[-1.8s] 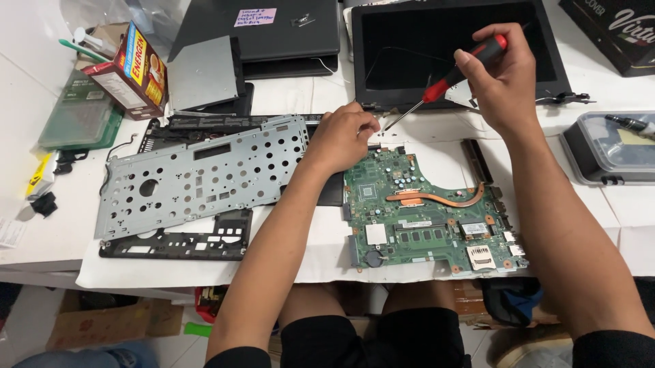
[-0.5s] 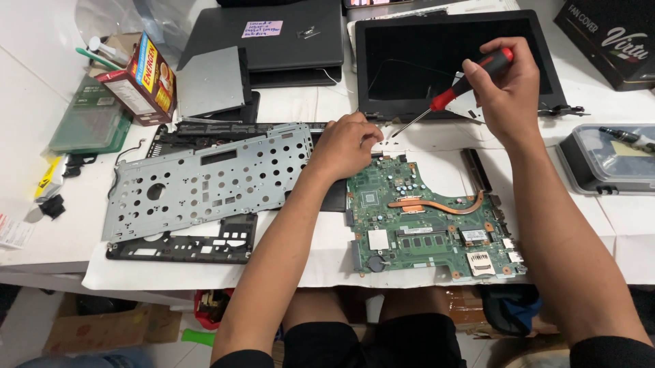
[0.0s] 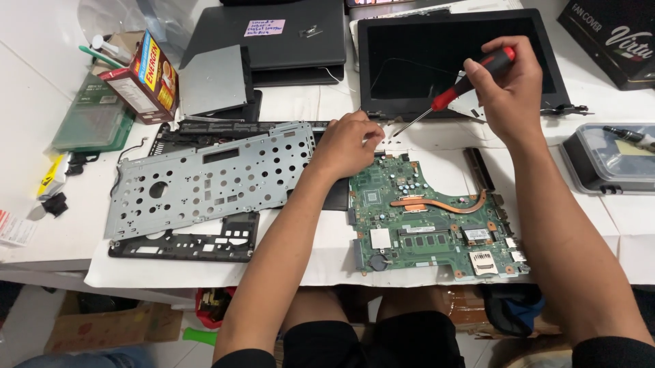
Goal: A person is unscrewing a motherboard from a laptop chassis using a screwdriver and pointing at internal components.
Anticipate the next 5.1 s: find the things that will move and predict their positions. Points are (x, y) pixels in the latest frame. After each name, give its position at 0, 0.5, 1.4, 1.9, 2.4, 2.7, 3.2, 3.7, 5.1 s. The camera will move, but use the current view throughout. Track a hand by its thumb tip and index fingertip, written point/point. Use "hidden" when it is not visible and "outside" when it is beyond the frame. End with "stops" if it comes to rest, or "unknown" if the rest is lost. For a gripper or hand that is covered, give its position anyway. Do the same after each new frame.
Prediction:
red and black screwdriver: (444, 99) (450, 102) (453, 96) (455, 91) (452, 91) (451, 85) (454, 79) (443, 81) (445, 88)
tiny screw: hidden hidden hidden hidden (391, 127) (388, 118) (384, 104) (373, 98) (380, 113)
left hand: (375, 139)/(382, 146) (376, 140)/(383, 144) (394, 145)/(396, 136) (385, 133)/(387, 140) (375, 121)/(360, 139) (385, 112)/(382, 130) (380, 106)/(382, 114) (368, 98)/(370, 109) (376, 114)/(378, 119)
right hand: (467, 62)/(485, 52) (471, 63)/(488, 54) (480, 56)/(494, 49) (488, 52)/(500, 48) (488, 53)/(500, 48) (492, 49)/(504, 47) (496, 47)/(510, 47) (477, 65)/(500, 58) (479, 78)/(498, 50)

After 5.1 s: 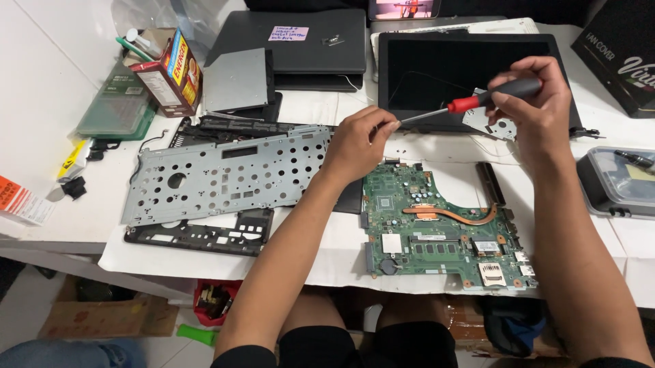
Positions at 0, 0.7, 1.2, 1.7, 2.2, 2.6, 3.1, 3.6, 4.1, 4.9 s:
red and black screwdriver: (464, 104) (460, 104) (476, 92) (476, 98) (452, 121) (453, 186) (423, 198) (420, 202) (419, 202) (413, 204)
tiny screw: (398, 124) (396, 118) (400, 105) (411, 114) (399, 146) (392, 229) (381, 231) (377, 235) (379, 235) hidden
left hand: (395, 124)/(396, 129) (391, 120)/(393, 126) (383, 122)/(383, 106) (367, 199)/(367, 190) (366, 209)/(365, 201) (388, 241)/(382, 230) (392, 248)/(384, 237) (394, 249)/(385, 237) (393, 249)/(385, 239) (395, 247)/(389, 229)
right hand: (498, 97)/(517, 71) (485, 97)/(504, 75) (508, 79)/(528, 65) (511, 82)/(529, 66) (483, 102)/(497, 79) (482, 170)/(499, 130) (442, 193)/(444, 158) (439, 196)/(442, 163) (439, 196)/(442, 163) (422, 205)/(434, 162)

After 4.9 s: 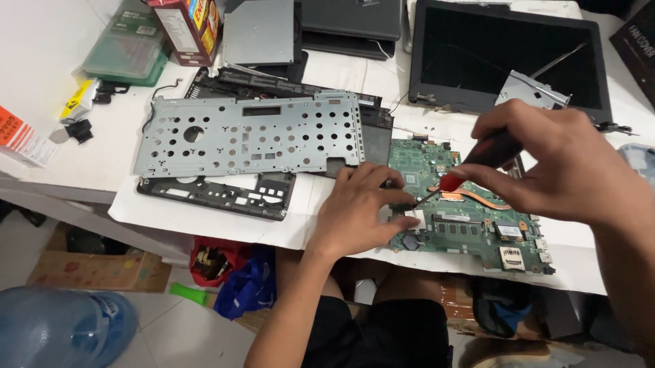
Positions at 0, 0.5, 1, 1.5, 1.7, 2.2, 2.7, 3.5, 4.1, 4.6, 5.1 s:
right hand: (462, 183)/(482, 139) (447, 189)/(470, 150) (454, 184)/(460, 144) (437, 182)/(477, 133) (459, 179)/(464, 125) (461, 165)/(447, 135) (447, 170)/(452, 137) (461, 160)/(459, 133) (451, 162)/(465, 126) (477, 156)/(462, 128) (482, 153)/(476, 107)

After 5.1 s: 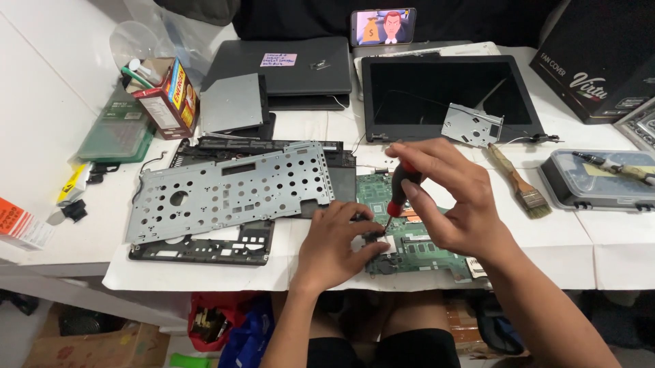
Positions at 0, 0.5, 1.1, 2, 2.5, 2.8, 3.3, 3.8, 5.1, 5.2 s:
right hand: (407, 180)/(390, 145) (398, 191)/(390, 164) (396, 186)/(391, 162) (426, 179)/(400, 141) (398, 187)/(396, 148) (404, 192)/(403, 161) (394, 196)/(397, 161) (398, 184)/(389, 155) (400, 192)/(394, 157) (404, 189)/(387, 157)

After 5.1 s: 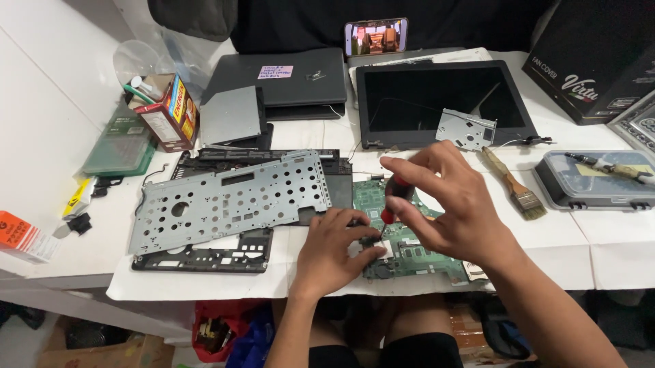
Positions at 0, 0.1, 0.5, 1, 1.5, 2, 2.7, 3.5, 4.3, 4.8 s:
right hand: (391, 197)/(383, 164) (394, 195)/(377, 164) (398, 196)/(374, 168) (403, 195)/(392, 165) (408, 187)/(382, 159) (400, 183)/(382, 153) (383, 197)/(377, 179) (396, 187)/(390, 165) (405, 203)/(385, 173) (397, 189)/(375, 170)

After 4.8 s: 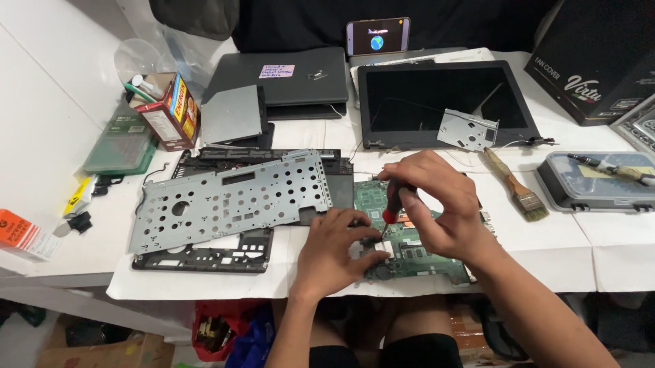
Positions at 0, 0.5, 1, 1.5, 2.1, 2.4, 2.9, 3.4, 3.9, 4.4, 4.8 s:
right hand: (399, 189)/(377, 170) (387, 190)/(376, 170) (380, 191)/(373, 169) (385, 189)/(381, 161) (386, 191)/(381, 164) (384, 196)/(379, 167) (376, 199)/(364, 175) (385, 191)/(372, 167) (383, 195)/(371, 172) (399, 192)/(383, 166) (390, 193)/(384, 171)

